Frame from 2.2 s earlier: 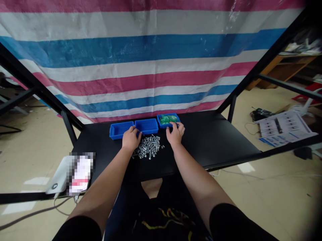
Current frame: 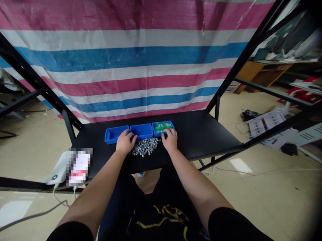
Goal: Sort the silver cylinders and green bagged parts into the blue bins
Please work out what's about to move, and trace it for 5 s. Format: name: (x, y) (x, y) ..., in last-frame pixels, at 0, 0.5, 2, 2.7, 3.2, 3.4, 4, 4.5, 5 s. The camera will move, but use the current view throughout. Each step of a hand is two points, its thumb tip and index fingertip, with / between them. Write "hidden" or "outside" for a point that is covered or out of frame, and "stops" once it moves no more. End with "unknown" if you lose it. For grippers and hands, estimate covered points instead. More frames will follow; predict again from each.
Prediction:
small silver cylinder: hidden hidden hidden (157, 139) (148, 132) hidden hidden hidden hidden
small silver cylinder: hidden hidden hidden hidden hidden hidden hidden (144, 140) (143, 128)
left hand: (136, 136)/(135, 136) (136, 136)/(134, 131) (126, 153)/(128, 149) (127, 153)/(129, 150) (127, 153)/(128, 151) (127, 153)/(128, 151) (125, 153)/(126, 148) stops

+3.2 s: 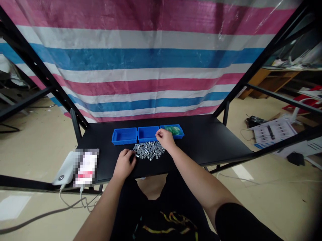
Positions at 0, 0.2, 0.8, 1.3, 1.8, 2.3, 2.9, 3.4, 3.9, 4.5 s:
small silver cylinder: hidden hidden hidden (151, 143) (152, 131) hidden hidden hidden hidden hidden
silver cylinder: hidden hidden hidden hidden hidden hidden hidden (134, 149) (127, 136) (128, 138)
left hand: (135, 156)/(136, 154) (134, 156)/(136, 154) (133, 156)/(134, 150) (132, 156)/(134, 152) (132, 156)/(134, 151) (133, 155)/(134, 152) (132, 153)/(132, 152) (133, 150)/(132, 149) (128, 136)/(125, 135) (133, 152)/(134, 149)
right hand: (156, 134)/(156, 133) (157, 135)/(155, 133) (154, 143)/(152, 141) (152, 144)/(152, 145) (152, 134)/(152, 131) (165, 154)/(163, 151) (165, 152)/(162, 150) (164, 152)/(163, 150) (165, 151)/(163, 148) (165, 146)/(164, 144)

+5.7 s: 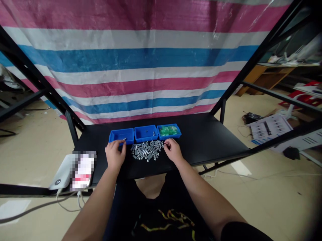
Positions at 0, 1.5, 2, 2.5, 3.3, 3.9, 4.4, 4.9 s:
small silver cylinder: hidden hidden hidden hidden (162, 141) (149, 130) hidden hidden
left hand: (125, 143)/(125, 142) (121, 137)/(122, 135) (124, 130)/(126, 129) (132, 136)/(132, 131) (132, 156)/(134, 152) (132, 159)/(133, 157) (130, 154)/(129, 153) (123, 136)/(122, 136)
right hand: (165, 145)/(164, 145) (164, 146)/(162, 145) (164, 146)/(162, 145) (164, 146)/(162, 145) (165, 143)/(161, 142) (150, 130)/(150, 129) (163, 147)/(160, 144) (161, 148)/(159, 147)

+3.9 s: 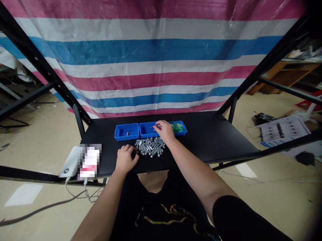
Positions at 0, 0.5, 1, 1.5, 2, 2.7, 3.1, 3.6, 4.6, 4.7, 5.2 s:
small silver cylinder: hidden hidden hidden (163, 137) (156, 125) hidden hidden hidden hidden hidden hidden
left hand: (136, 154)/(137, 152) (134, 149)/(133, 148) (128, 131)/(126, 131) (134, 145)/(134, 145) (135, 150)/(137, 148) (135, 148)/(138, 144) (134, 147)/(135, 146) (128, 132)/(127, 132) (139, 150)/(142, 147) (140, 150)/(142, 147) (138, 149)/(139, 148)
right hand: (155, 126)/(155, 126) (168, 144)/(165, 141) (166, 144)/(163, 143) (164, 138)/(162, 137) (156, 126)/(157, 125) (158, 129)/(157, 128) (158, 127)/(156, 127) (167, 143)/(164, 139) (162, 131)/(159, 129) (159, 129)/(156, 128) (154, 129)/(154, 129)

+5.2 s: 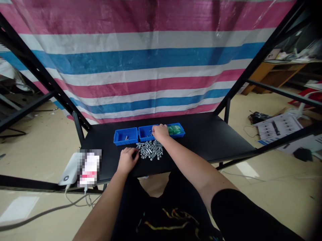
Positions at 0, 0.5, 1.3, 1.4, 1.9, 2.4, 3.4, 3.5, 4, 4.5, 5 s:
left hand: (138, 153)/(139, 152) (133, 149)/(133, 149) (124, 138)/(123, 138) (124, 139)/(124, 139) (134, 154)/(134, 154) (135, 154)/(136, 151) (143, 151)/(145, 150) (143, 150)/(144, 148) (126, 136)/(125, 136) (156, 148)/(159, 144) (131, 135)/(130, 133)
right hand: (153, 132)/(153, 132) (165, 140)/(164, 141) (165, 144)/(163, 144) (165, 144)/(163, 144) (162, 139)/(160, 139) (151, 133)/(151, 132) (164, 143)/(160, 140) (164, 144)/(159, 141) (165, 143)/(163, 143) stops

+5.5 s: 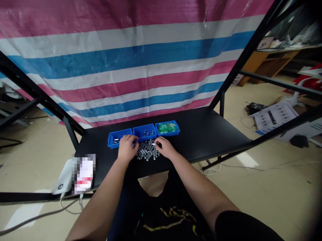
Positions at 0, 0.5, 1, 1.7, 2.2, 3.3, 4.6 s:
silver cylinder: hidden hidden hidden (142, 135) (123, 140) hidden hidden
left hand: (136, 141)/(138, 139) (143, 140)/(144, 138) (122, 137)/(122, 135) (141, 137)/(141, 136) (126, 139)/(126, 138) (138, 139)/(136, 138) (131, 155)/(132, 154)

